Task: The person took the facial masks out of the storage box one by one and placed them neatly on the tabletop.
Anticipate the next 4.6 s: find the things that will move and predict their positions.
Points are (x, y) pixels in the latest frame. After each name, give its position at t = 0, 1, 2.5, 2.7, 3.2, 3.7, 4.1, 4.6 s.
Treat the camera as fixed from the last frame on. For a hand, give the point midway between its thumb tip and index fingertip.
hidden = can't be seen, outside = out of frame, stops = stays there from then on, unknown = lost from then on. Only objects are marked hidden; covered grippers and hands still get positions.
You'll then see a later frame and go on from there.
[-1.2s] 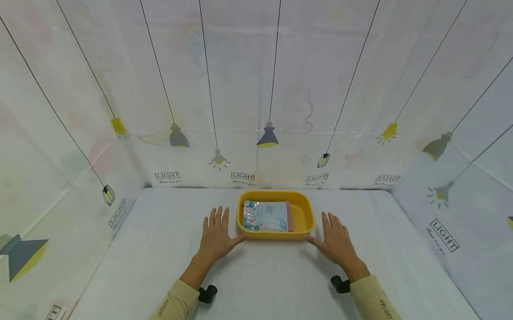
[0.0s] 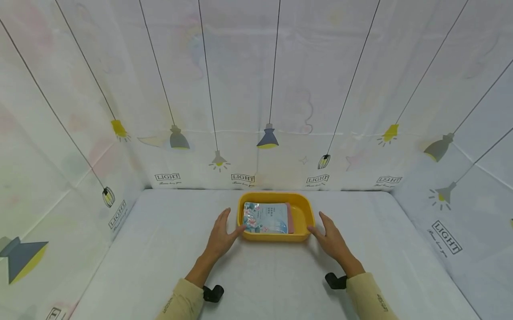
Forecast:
yellow plastic storage box: (275, 217) (275, 217) (273, 218) (270, 218) (255, 219) (238, 221) (224, 224) (213, 226)
blue floral facial mask packet: (265, 218) (265, 218) (264, 218) (261, 219) (246, 221) (230, 224) (215, 225) (205, 228)
pink and silver facial mask packet: (291, 219) (291, 219) (288, 220) (285, 220) (272, 221) (256, 222) (243, 224) (232, 225)
left hand: (244, 215) (249, 214) (247, 216) (243, 216) (228, 217) (211, 221) (195, 224) (184, 225)
right hand: (318, 217) (315, 216) (312, 218) (308, 218) (294, 220) (277, 222) (264, 224) (253, 226)

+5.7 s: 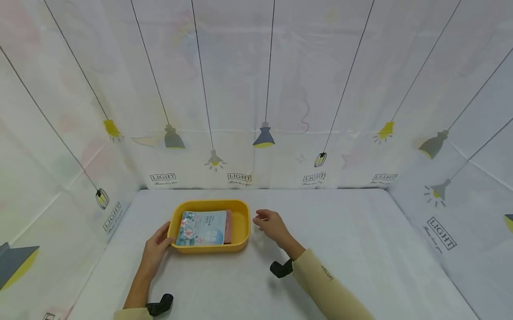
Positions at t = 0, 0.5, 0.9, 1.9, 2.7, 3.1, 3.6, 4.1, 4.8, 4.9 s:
blue floral facial mask packet: (202, 228) (202, 228) (202, 228) (201, 228) (200, 228) (201, 227) (206, 223) (214, 219) (237, 214) (240, 213)
right hand: (260, 215) (248, 206) (239, 209) (229, 224) (223, 222) (224, 221) (228, 215) (237, 210) (260, 206) (263, 206)

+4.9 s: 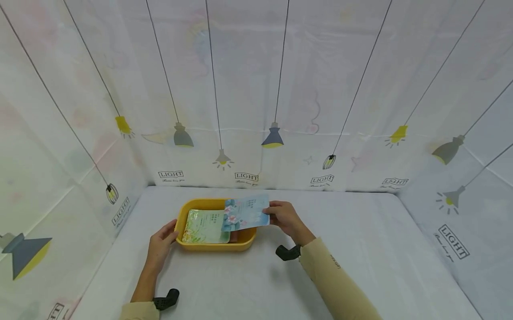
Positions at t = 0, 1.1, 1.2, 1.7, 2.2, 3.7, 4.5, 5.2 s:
blue floral facial mask packet: (246, 212) (283, 206) (283, 208) (282, 213) (282, 215) stops
right hand: (270, 206) (306, 203) (307, 204) (305, 209) (307, 213) (298, 207) (266, 200) (246, 205)

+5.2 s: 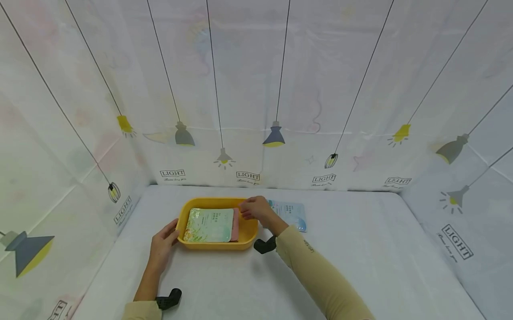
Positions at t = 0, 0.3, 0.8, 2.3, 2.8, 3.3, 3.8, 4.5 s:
green facial mask packet: (209, 225) (209, 225) (209, 225) (208, 223) (210, 220) (218, 218) (231, 216) (258, 210)
right hand: (247, 205) (242, 210) (237, 221) (230, 218) (232, 215) (241, 212) (256, 210) (283, 205)

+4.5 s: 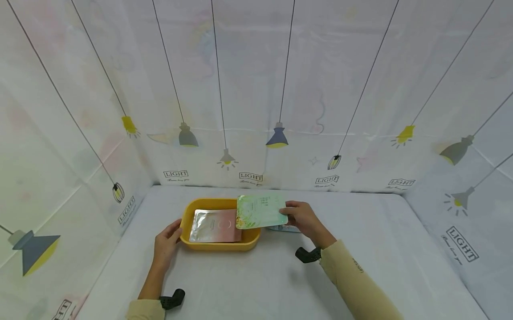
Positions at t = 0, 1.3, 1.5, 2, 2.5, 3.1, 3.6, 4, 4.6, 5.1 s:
green facial mask packet: (261, 211) (322, 211) (328, 214) (333, 220) stops
right hand: (287, 206) (346, 210) (352, 213) (359, 218) (357, 219) (357, 220) (357, 222) (358, 222) (348, 214) (336, 209)

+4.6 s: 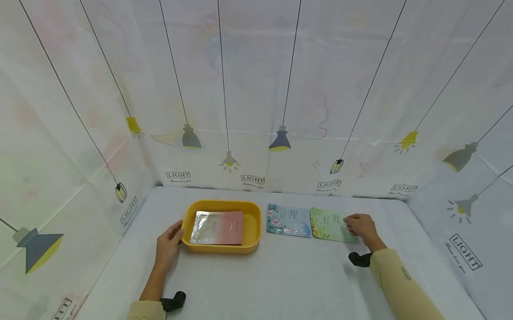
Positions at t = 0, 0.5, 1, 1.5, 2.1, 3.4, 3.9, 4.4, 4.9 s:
right hand: (350, 219) (338, 213) (325, 208) (301, 202) (273, 202) (245, 223) stops

